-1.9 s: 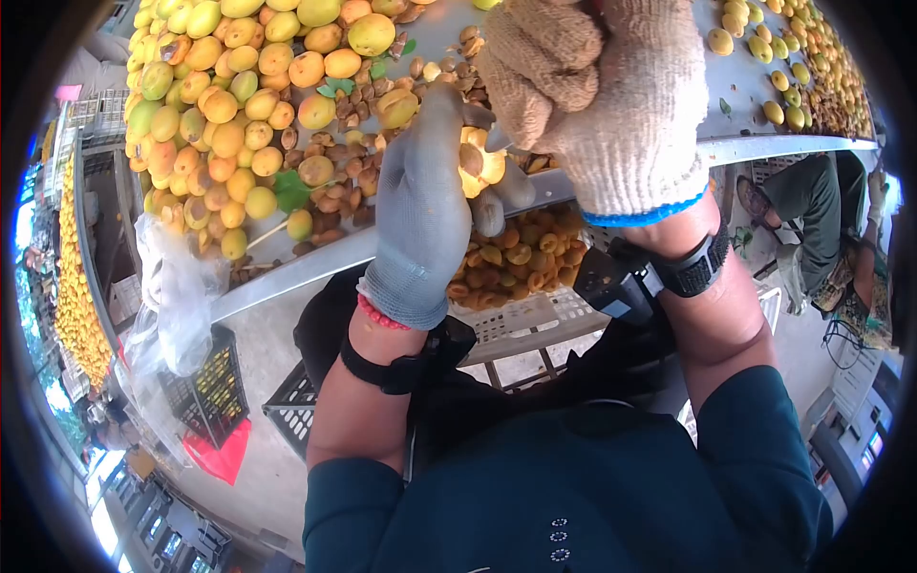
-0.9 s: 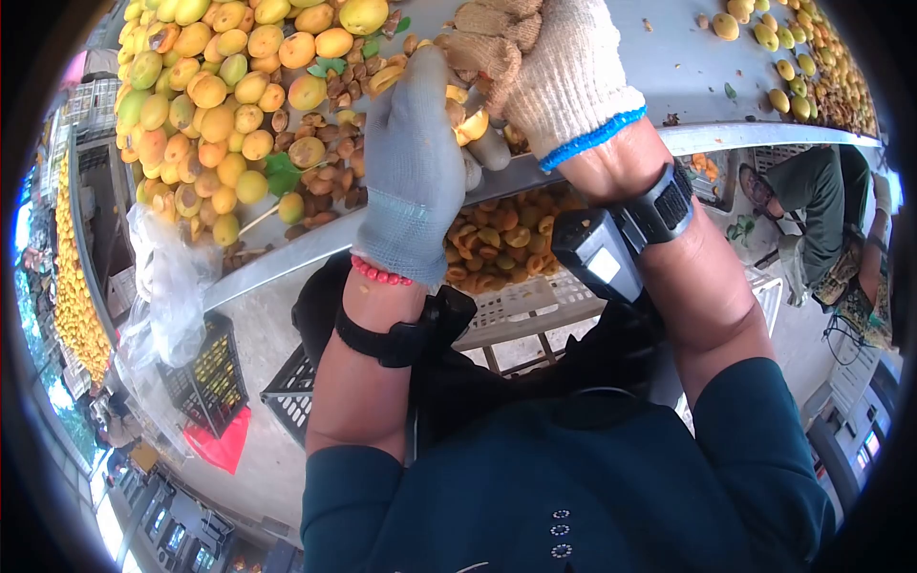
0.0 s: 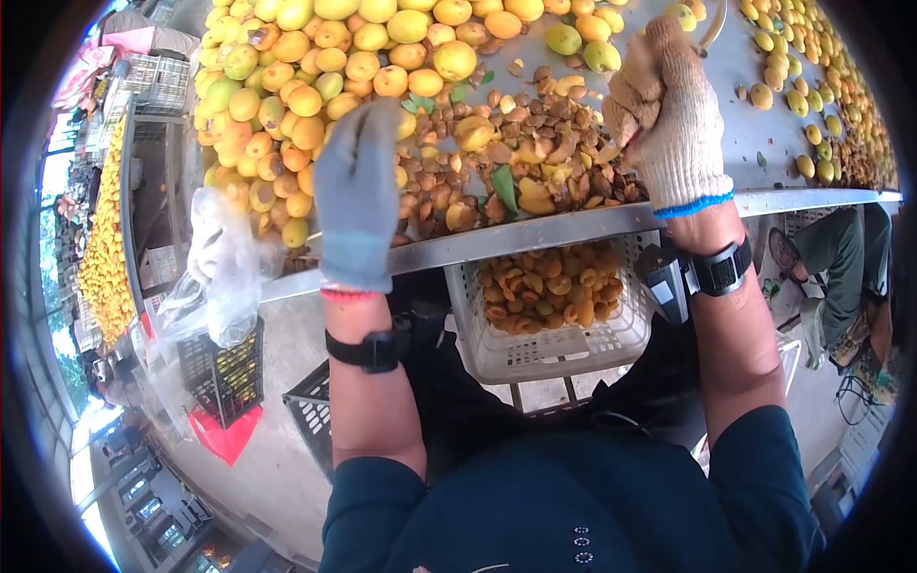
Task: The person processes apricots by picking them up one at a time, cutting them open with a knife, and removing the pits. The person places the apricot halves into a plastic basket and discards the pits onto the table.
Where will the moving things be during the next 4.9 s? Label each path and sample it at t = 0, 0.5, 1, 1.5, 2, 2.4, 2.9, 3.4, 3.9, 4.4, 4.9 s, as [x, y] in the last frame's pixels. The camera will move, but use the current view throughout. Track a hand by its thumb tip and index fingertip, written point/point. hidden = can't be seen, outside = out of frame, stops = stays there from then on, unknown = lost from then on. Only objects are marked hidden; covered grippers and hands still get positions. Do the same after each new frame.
red-handled curved knife: [708, 37] [649, 53] [533, 167] [513, 199] [494, 228] [504, 193] [516, 189] [502, 197] [484, 201] [489, 183] [499, 142]
yellow apricot with red blush: [401, 125] [436, 102] [461, 128] [443, 163] [440, 185] [447, 164] [454, 155] [441, 156] [440, 159] [445, 144] [455, 128]
left hand: [384, 123]/[401, 109] [437, 109]/[429, 76] [461, 159]/[462, 69] [353, 110]/[474, 76] [365, 118]/[482, 88] [355, 112]/[492, 113] [368, 123]/[496, 105] [375, 126]/[486, 104] [368, 131]/[471, 105] [395, 129]/[482, 97] [431, 119]/[492, 101]
right hand: [662, 26]/[652, 58] [603, 66]/[592, 104] [515, 214]/[516, 255] [491, 265]/[504, 294] [463, 293]/[487, 316] [480, 260]/[500, 290] [501, 239]/[492, 271] [494, 256]/[486, 279] [472, 247]/[481, 297] [487, 230]/[481, 275] [517, 196]/[495, 259]

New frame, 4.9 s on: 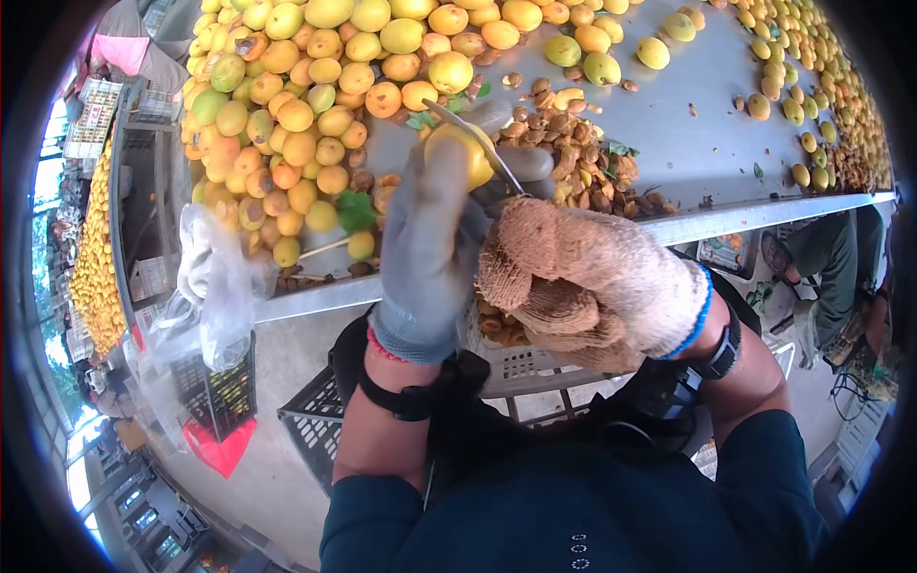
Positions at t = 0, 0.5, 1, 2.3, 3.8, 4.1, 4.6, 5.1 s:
red-handled curved knife: [507, 173] [524, 173] [495, 205] [494, 201] [477, 193] [467, 212] [733, 50] [726, 48]
yellow apricot with red blush: [458, 155] [473, 155] [472, 165] [473, 160] [453, 162] [429, 162] [485, 184] [558, 222]
left hand: [435, 147]/[497, 123] [477, 140]/[503, 114] [428, 141]/[507, 137] [417, 111]/[524, 122] [401, 131]/[499, 127] [370, 136]/[462, 131] [444, 136]/[502, 154] [548, 210]/[540, 166]
right hand: [529, 235]/[502, 294] [541, 211]/[522, 280] [494, 244]/[486, 286] [516, 255]/[492, 273] [498, 232]/[491, 277] [480, 252]/[485, 285] [680, 72]/[648, 100] [724, 56]/[676, 134]

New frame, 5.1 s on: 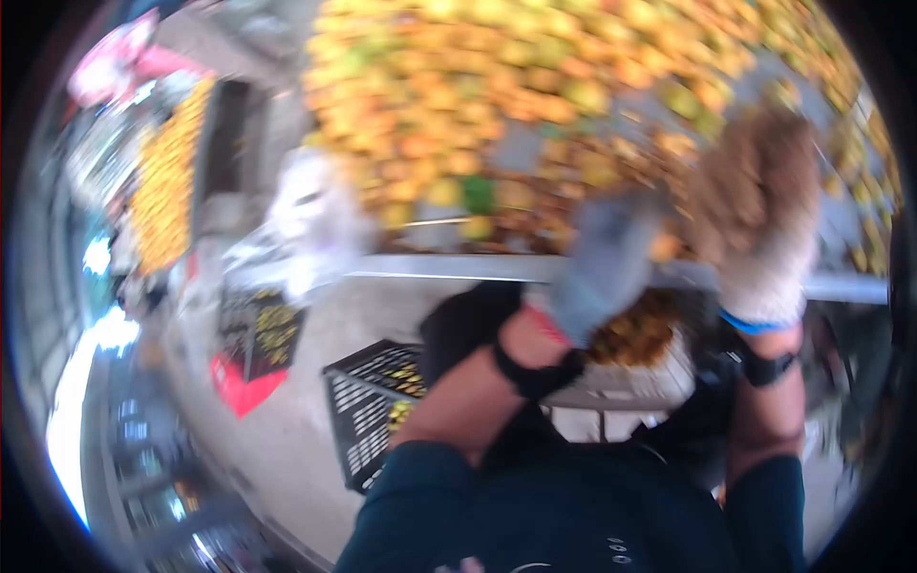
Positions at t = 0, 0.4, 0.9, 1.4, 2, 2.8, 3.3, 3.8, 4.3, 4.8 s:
red-handled curved knife: [811, 131] [806, 130] [810, 99] [810, 101] [805, 101] [788, 140] [774, 166] [735, 185] [707, 247] [689, 233]
yellow apricot with red blush: [663, 245] [662, 242] [660, 237] [665, 245] [662, 250] [658, 271] [643, 252] [647, 227] [662, 251] [646, 243]
left hand: [657, 232]/[657, 194] [656, 216]/[661, 216] [684, 242]/[666, 234] [693, 273]/[672, 221] [691, 268]/[682, 250] [672, 247]/[668, 252] [656, 218]/[656, 185] [653, 199]/[652, 196] [657, 218]/[652, 199] [629, 212]/[638, 167]
right hand: [809, 137]/[772, 186] [769, 138]/[721, 156] [777, 107]/[744, 144] [770, 109]/[754, 142] [774, 115]/[738, 148] [736, 107]/[737, 150] [734, 128]/[710, 176] [758, 117]/[737, 124] [768, 109]/[762, 158] [682, 150]/[688, 134]

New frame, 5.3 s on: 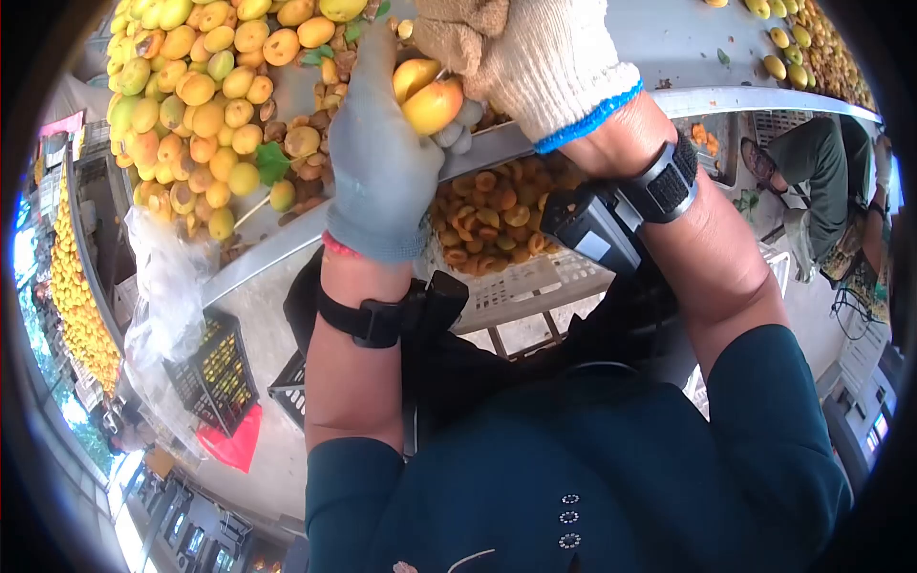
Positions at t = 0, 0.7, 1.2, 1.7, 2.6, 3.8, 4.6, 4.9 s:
red-handled curved knife: [443, 73] outside outside outside hidden [477, 34] outside [652, 13]
yellow apricot with red blush: [427, 96] [423, 101] [446, 58] [428, 73] [437, 84] [448, 134] [510, 64] [570, 77]
left hand: [468, 109]/[418, 44] [427, 74]/[388, 32] [405, 52]/[463, 29] [438, 93]/[435, 34] [449, 111]/[440, 44] [454, 138]/[437, 92] [533, 116]/[523, 52] [568, 137]/[563, 74]
right hand: outside outside outside outside outside [548, 101]/[559, 66] [656, 104]/[630, 58] [652, 70]/[625, 66]

